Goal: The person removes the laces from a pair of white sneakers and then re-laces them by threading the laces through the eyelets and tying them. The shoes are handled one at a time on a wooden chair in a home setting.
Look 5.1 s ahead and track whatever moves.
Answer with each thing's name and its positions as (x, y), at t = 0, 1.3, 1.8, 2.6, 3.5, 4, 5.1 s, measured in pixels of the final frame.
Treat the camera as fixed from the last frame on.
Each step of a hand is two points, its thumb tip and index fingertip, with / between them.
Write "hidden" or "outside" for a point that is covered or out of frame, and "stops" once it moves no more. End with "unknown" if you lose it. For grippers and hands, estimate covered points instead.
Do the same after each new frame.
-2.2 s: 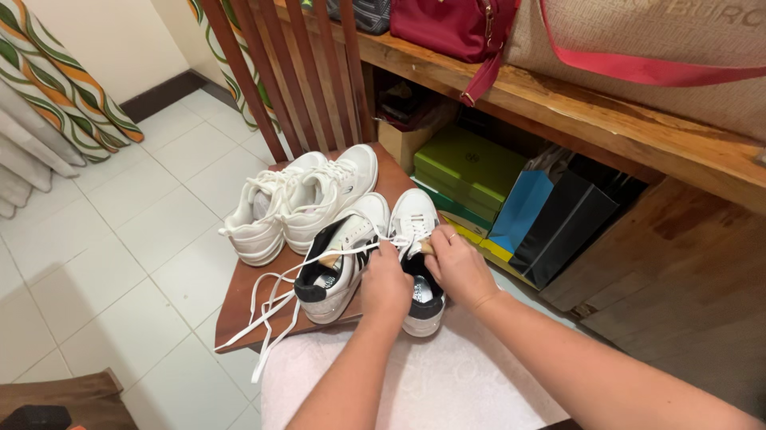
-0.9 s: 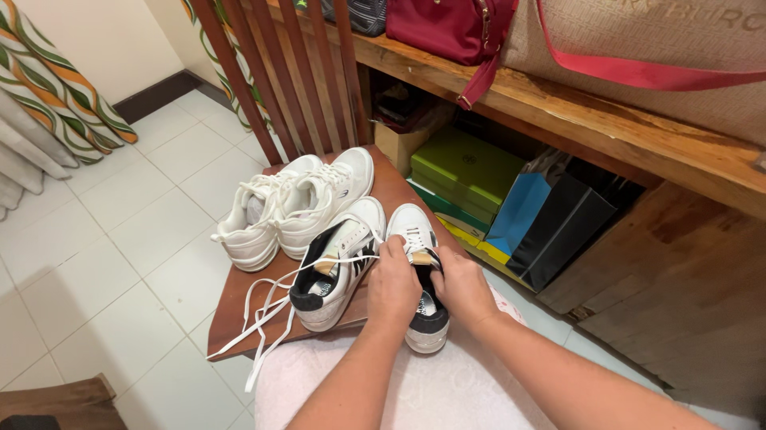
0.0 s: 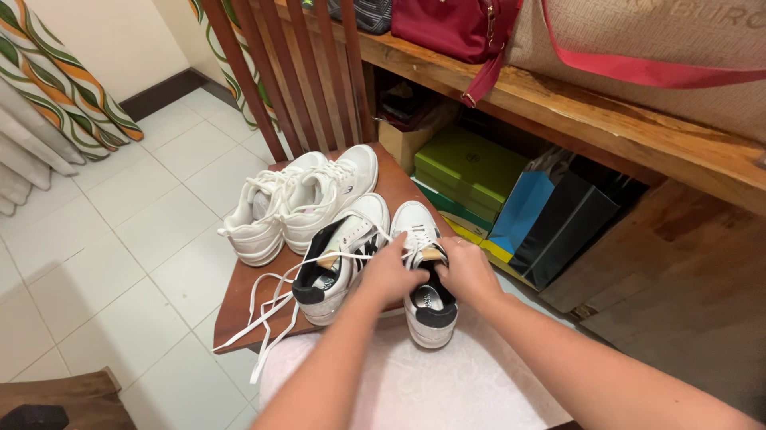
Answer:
white shoelace: (401, 247) (304, 231) (326, 242) (422, 244) (438, 247) (447, 247) (451, 251)
left hand: (424, 269)/(399, 231) (150, 202)/(146, 205) (195, 165)/(186, 169) (428, 250)/(425, 253) (434, 248)/(420, 241) (429, 234)/(420, 249) (424, 232)/(420, 246)
right hand: (440, 262)/(437, 242) (441, 270)/(440, 240) (433, 282)/(438, 247) (443, 249)/(448, 250) (445, 248)/(444, 253) (489, 248)/(485, 255) (514, 263)/(521, 273)

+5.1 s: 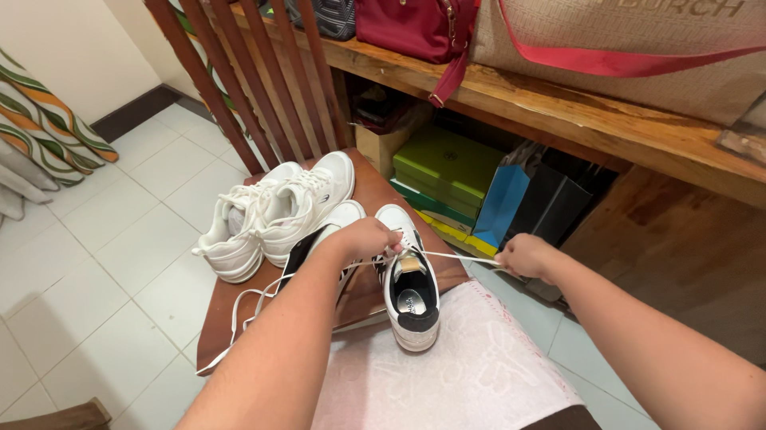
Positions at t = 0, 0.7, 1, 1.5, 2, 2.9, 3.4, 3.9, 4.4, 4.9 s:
white shoelace: (431, 253) (412, 252) (413, 253) (412, 256) (413, 262) (406, 276) (412, 276) (411, 281) stops
left hand: (401, 237)/(398, 252) (395, 258)/(381, 250) (395, 260)/(383, 264) (343, 261)/(350, 268) (408, 282)/(411, 289) (394, 238)/(395, 247) (405, 292)/(400, 287) (411, 305)/(405, 300) (377, 236)/(379, 238) (412, 301)/(416, 307)
right hand: (495, 260)/(503, 269) (435, 254)/(446, 264) (444, 262)/(455, 274) (474, 232)/(461, 241) (415, 246)/(407, 249) (407, 300)/(415, 306) (421, 298)/(417, 290) (421, 268)/(414, 275) (434, 217)/(425, 226) (406, 262)/(400, 271)

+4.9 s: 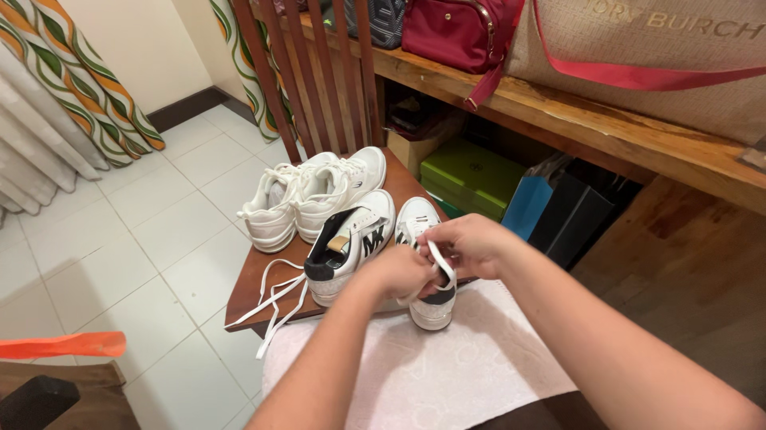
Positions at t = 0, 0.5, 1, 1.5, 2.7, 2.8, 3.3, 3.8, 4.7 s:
white shoelace: (434, 254) (421, 268) (431, 249) (432, 228) (423, 230) (430, 226) stops
left hand: (430, 271)/(432, 279) (423, 242)/(408, 242) (420, 219)/(430, 221) (428, 223)/(434, 228) (425, 222)/(418, 227) (423, 220)/(421, 224) (430, 221)/(429, 224) (399, 233)/(392, 236) (405, 222)/(410, 235)
right hand: (429, 234)/(422, 242) (423, 263)/(423, 270) (439, 236)/(443, 245) (441, 205)/(442, 213) (421, 241)/(433, 247) (448, 230)/(445, 241) (444, 230)/(446, 230) (454, 231)/(458, 244) (461, 217)/(451, 228)

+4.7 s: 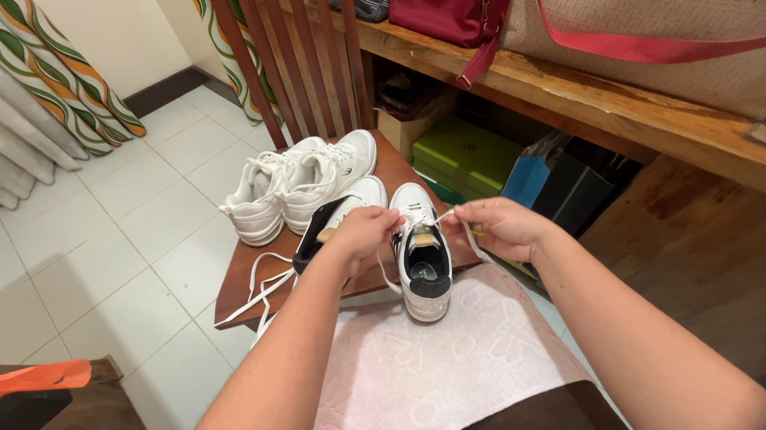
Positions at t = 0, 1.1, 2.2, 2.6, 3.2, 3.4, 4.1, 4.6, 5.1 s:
white sneaker with black trim: (421, 251) (421, 251) (420, 250) (421, 249) (421, 248) (417, 234) (419, 204) (422, 202) (424, 200)
white sneaker with black trim: (334, 222) (334, 222) (334, 222) (334, 222) (334, 222) (334, 222) (349, 227) (346, 225) (363, 235)
white shoelace: (426, 222) (420, 233) (420, 233) (425, 230) (423, 182) stops
left hand: (397, 212)/(403, 226) (420, 271)/(418, 262) (411, 264)/(407, 249) (414, 257)/(412, 243) (416, 234)/(402, 217) (378, 224)/(355, 206) (361, 242)/(359, 237) (367, 237)/(362, 222) (367, 242)/(352, 241)
right hand: (457, 207)/(446, 218) (429, 253)/(426, 253) (425, 279)/(431, 283) (423, 303)/(427, 275) (421, 300)/(424, 285) (428, 280)/(428, 267) (439, 239)/(438, 220) (435, 242)/(449, 221) (430, 233)/(443, 214)

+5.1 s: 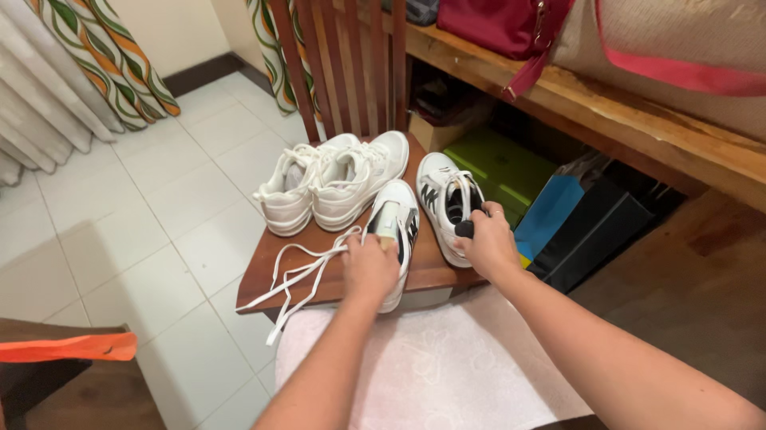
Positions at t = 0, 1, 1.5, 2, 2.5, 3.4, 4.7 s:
white shoelace: (297, 275) (289, 268) (407, 298) (420, 235) (484, 303) (399, 315) (381, 221)
left hand: (390, 245)/(373, 243) (345, 252)/(338, 246) (387, 141)/(390, 134) (160, 130)/(150, 113) (146, 178)/(134, 162) (238, 117)/(259, 129) (383, 179)/(381, 196)
right hand: (455, 243)/(469, 225) (421, 225)/(423, 221) (405, 141)/(392, 160) (598, 136)/(597, 164) (636, 149)/(634, 178) (523, 204)/(517, 219) (417, 211)/(414, 213)

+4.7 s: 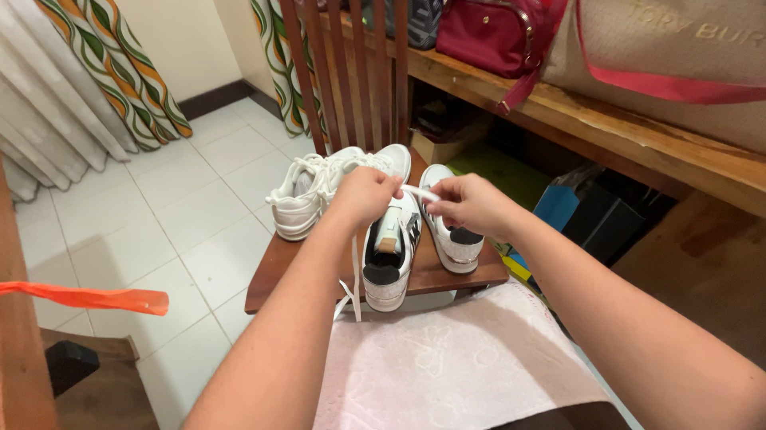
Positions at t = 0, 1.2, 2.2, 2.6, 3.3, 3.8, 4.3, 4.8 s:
white shoelace: (409, 190) (325, 256) (325, 253) (327, 252) (323, 252) (323, 251) (323, 252) (321, 243)
left hand: (399, 180)/(397, 197) (413, 198)/(392, 195) (407, 201)/(394, 198) (400, 203)/(394, 198) (393, 202)/(393, 200) (393, 201)/(395, 200) (389, 201)/(391, 202) (390, 209)/(393, 205)
right hand: (430, 209)/(427, 211) (409, 198)/(414, 195) (409, 201)/(412, 204) (408, 203)/(413, 205) (409, 203)/(411, 206) (414, 207)/(412, 202) (411, 207)/(410, 205) (404, 224)/(412, 196)

